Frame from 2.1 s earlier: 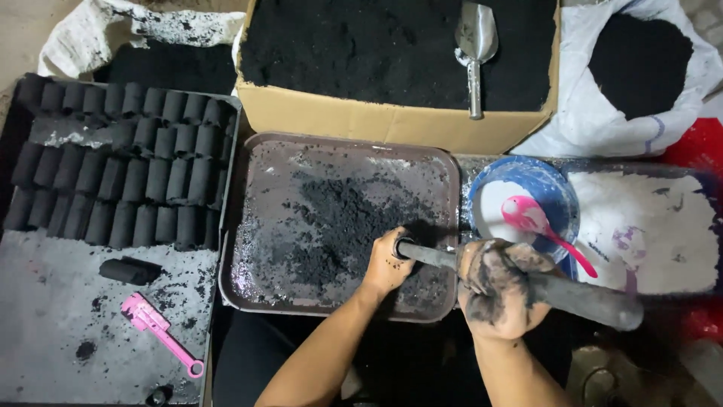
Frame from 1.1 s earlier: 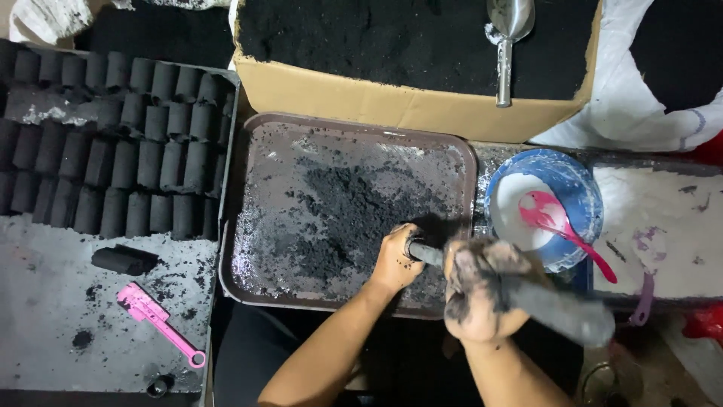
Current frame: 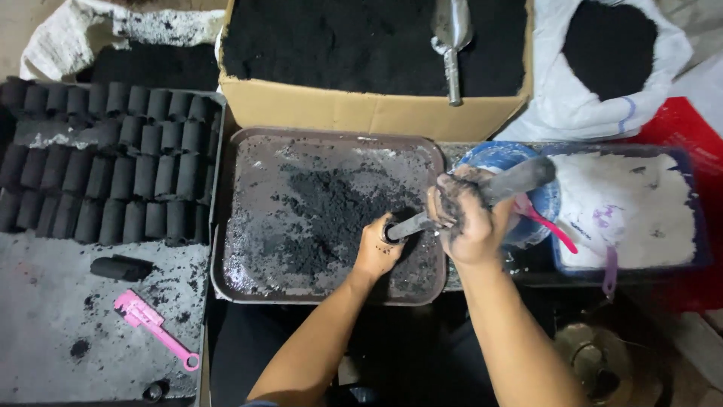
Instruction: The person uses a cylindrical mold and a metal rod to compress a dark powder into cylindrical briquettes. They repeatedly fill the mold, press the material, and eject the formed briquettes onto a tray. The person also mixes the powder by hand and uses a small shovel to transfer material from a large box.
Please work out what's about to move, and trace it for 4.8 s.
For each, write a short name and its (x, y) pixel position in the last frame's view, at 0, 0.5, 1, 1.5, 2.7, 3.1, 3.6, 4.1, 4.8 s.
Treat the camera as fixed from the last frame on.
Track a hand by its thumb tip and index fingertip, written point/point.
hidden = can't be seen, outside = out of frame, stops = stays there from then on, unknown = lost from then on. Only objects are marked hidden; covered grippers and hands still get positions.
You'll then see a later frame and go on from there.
long dark metal rod: (461, 203) (466, 203) (448, 223) (461, 214) (478, 253) (453, 211) (466, 206) (460, 205) (560, 304)
silver cylindrical mold: (389, 233) (391, 234) (390, 230) (390, 233) (390, 238) (390, 234) (388, 232) (390, 230) (359, 218)
left hand: (407, 236)/(399, 232) (401, 233)/(396, 227) (404, 238)/(400, 228) (404, 238)/(398, 236) (406, 243)/(399, 236) (404, 237)/(398, 234) (401, 230)/(396, 230) (400, 235)/(395, 230) (369, 195)/(360, 203)
right hand: (458, 181)/(460, 187) (425, 175)/(426, 176) (424, 201)/(436, 195) (452, 195)/(451, 221) (481, 226)/(500, 236) (448, 197)/(460, 207) (442, 202)/(451, 218) (423, 194)/(431, 221) (580, 306)/(575, 277)

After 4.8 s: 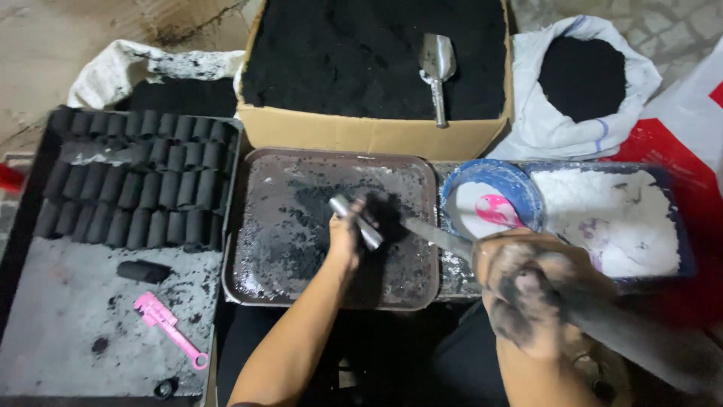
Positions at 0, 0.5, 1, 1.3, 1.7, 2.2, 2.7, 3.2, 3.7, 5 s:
long dark metal rod: (520, 279) (392, 259) (388, 272) (395, 275) (401, 284) (430, 268) (428, 285) (428, 283) (360, 304) (259, 337)
silver cylindrical mold: (356, 223) (314, 228) (294, 232) (277, 229) (287, 257) (296, 256) (241, 295) (208, 307) (180, 307) (187, 305)
left hand: (365, 201)/(357, 209) (292, 190)/(299, 205) (284, 201)/(287, 208) (296, 228)/(287, 225) (294, 264)/(293, 231) (321, 253)/(308, 239) (229, 271)/(239, 264) (192, 285)/(199, 286) (175, 286)/(175, 294) (175, 286)/(176, 288)
right hand: (535, 279)/(531, 256) (364, 287)/(374, 283) (385, 307)/(366, 292) (398, 320)/(389, 284) (383, 324)/(385, 296) (422, 288)/(423, 279) (450, 311)/(436, 288) (431, 302)/(431, 301) (385, 343)/(395, 328) (297, 365)/(321, 345)

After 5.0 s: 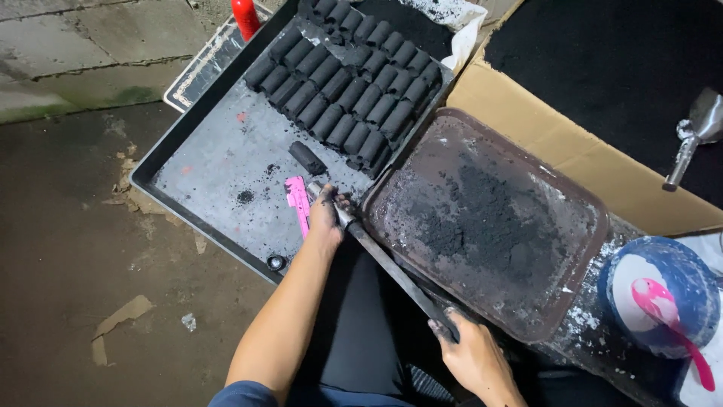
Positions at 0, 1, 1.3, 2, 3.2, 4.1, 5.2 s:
long dark metal rod: (398, 275) (421, 277) (413, 277) (387, 271) (378, 272) (366, 260) (357, 243)
silver cylindrical mold: (332, 207) (272, 216) (273, 219) (311, 206) (304, 205) (315, 214) (330, 217)
pink plastic wrench: (300, 208) (264, 229) (264, 235) stops
black cylindrical briquette: hidden hidden hidden hidden hidden (290, 194) (285, 178)
left hand: (333, 186)/(332, 188) (276, 201)/(274, 201) (273, 199)/(273, 202) (308, 183)/(313, 190) (306, 185)/(305, 189) (316, 191)/(314, 198) (333, 197)/(326, 213)
right hand: (432, 322)/(446, 317) (452, 323)/(462, 314) (445, 323)/(455, 316) (422, 308)/(436, 297) (411, 305)/(425, 295) (391, 286)/(398, 295) (386, 267)/(384, 266)

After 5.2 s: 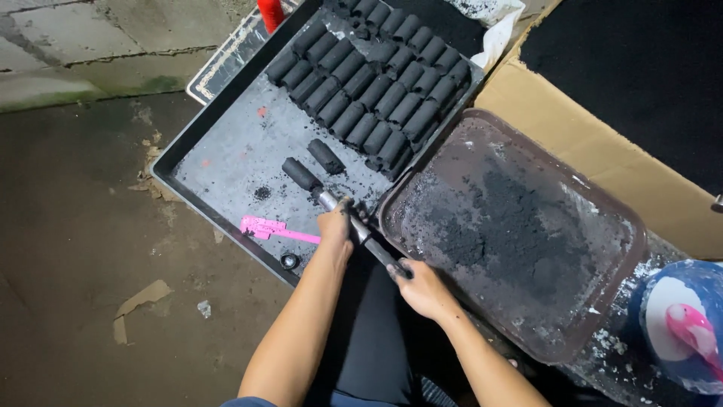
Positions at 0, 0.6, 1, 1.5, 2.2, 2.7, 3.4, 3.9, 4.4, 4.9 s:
long dark metal rod: (371, 243) (492, 278) (551, 305) (583, 301) (583, 295) (593, 294) stops
silver cylindrical mold: (345, 216) (490, 218) (548, 177) (573, 285) (587, 311) (583, 304) stops
pile of damp black powder: (506, 226) (506, 226) (506, 226) (506, 226) (506, 226) (509, 231) (508, 224) (497, 223) (493, 220) (484, 198)
left hand: (349, 197)/(341, 212) (513, 200)/(502, 205) (577, 171)/(563, 173) (581, 301)/(558, 269) (582, 324)/(578, 313) (495, 274)/(489, 244) (524, 193)/(515, 167) (510, 241)/(534, 192) (500, 241)/(526, 179) (482, 199)/(492, 163)
right hand: (399, 273)/(398, 272) (509, 312)/(503, 310) (581, 368)/(567, 381) (597, 338)/(603, 340) (582, 361)/(601, 344) (536, 286)/(561, 277) (566, 241)/(588, 236) (512, 237)/(533, 195) (506, 248)/(524, 199) (471, 227)/(496, 190)

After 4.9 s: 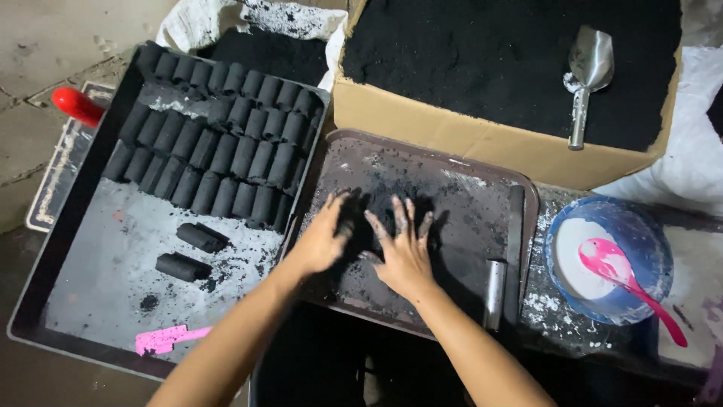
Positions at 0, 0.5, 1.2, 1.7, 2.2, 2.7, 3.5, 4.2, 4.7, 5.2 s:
pile of damp black powder: (378, 215) (393, 225) (394, 225) (397, 222) (399, 220) (401, 215) (398, 218) (398, 217) (392, 214) (399, 220)
left hand: (353, 234)/(351, 194) (381, 249)/(393, 200) (395, 258)/(390, 206) (388, 244)/(395, 203) (383, 247)/(396, 210) (393, 225)/(399, 200) (385, 228)/(399, 214) (382, 240)/(395, 211) (375, 235)/(386, 189) (379, 223)/(357, 197)
right hand: (366, 257)/(370, 215) (410, 250)/(399, 213) (408, 245)/(405, 203) (399, 227)/(403, 203) (409, 246)/(406, 217) (411, 218)/(413, 192) (413, 232)/(410, 217) (406, 244)/(408, 221) (405, 201)/(402, 184) (417, 235)/(421, 215)

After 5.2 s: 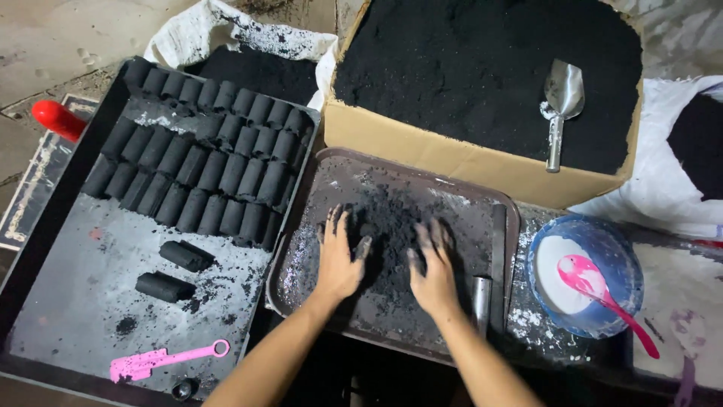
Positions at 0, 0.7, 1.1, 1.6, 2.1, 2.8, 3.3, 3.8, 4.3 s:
left hand: (372, 238)/(349, 212) (390, 189)/(387, 172) (364, 203)/(363, 181) (345, 229)/(351, 202) (299, 242)/(317, 207) (230, 216)/(248, 172) (226, 227)/(242, 188) (332, 321)/(328, 246) (349, 285)/(347, 216)
right hand: (408, 249)/(412, 230) (426, 192)/(427, 192) (407, 191)/(407, 182) (415, 249)/(425, 226) (385, 309)/(400, 262) (318, 301)/(316, 271) (312, 283)/(305, 245) (378, 312)/(389, 263) (392, 277)/(405, 246)

